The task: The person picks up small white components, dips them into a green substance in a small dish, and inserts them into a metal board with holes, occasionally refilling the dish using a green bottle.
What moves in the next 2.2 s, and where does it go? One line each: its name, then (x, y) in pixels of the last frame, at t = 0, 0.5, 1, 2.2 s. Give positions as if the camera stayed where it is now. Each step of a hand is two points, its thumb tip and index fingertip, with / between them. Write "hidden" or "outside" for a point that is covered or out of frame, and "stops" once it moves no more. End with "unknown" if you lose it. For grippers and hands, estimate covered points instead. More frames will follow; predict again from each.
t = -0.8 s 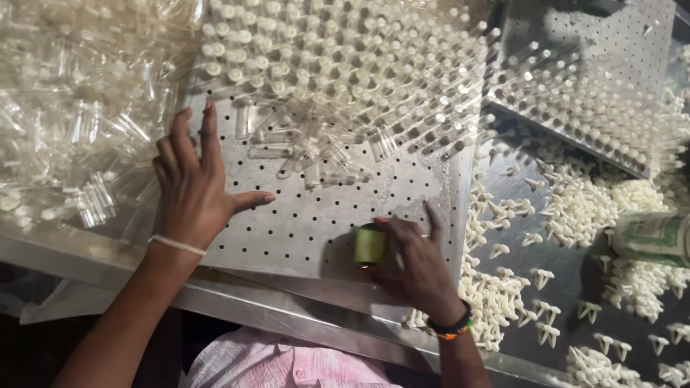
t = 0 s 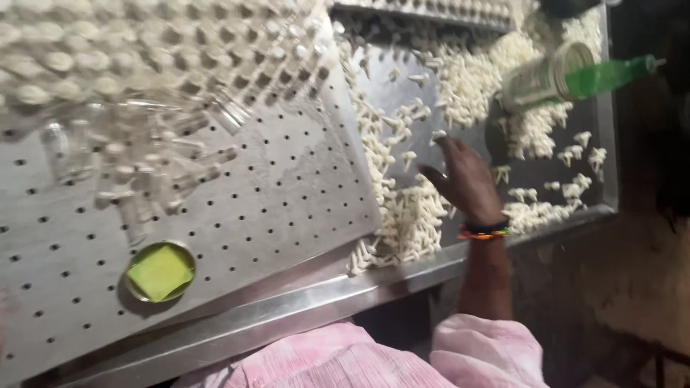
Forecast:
handful of small white components: hidden (399, 164) (406, 164) (79, 379)
right hand: (418, 172)/(434, 142) (384, 185)/(410, 153) (395, 175)/(399, 158) (2, 153)/outside

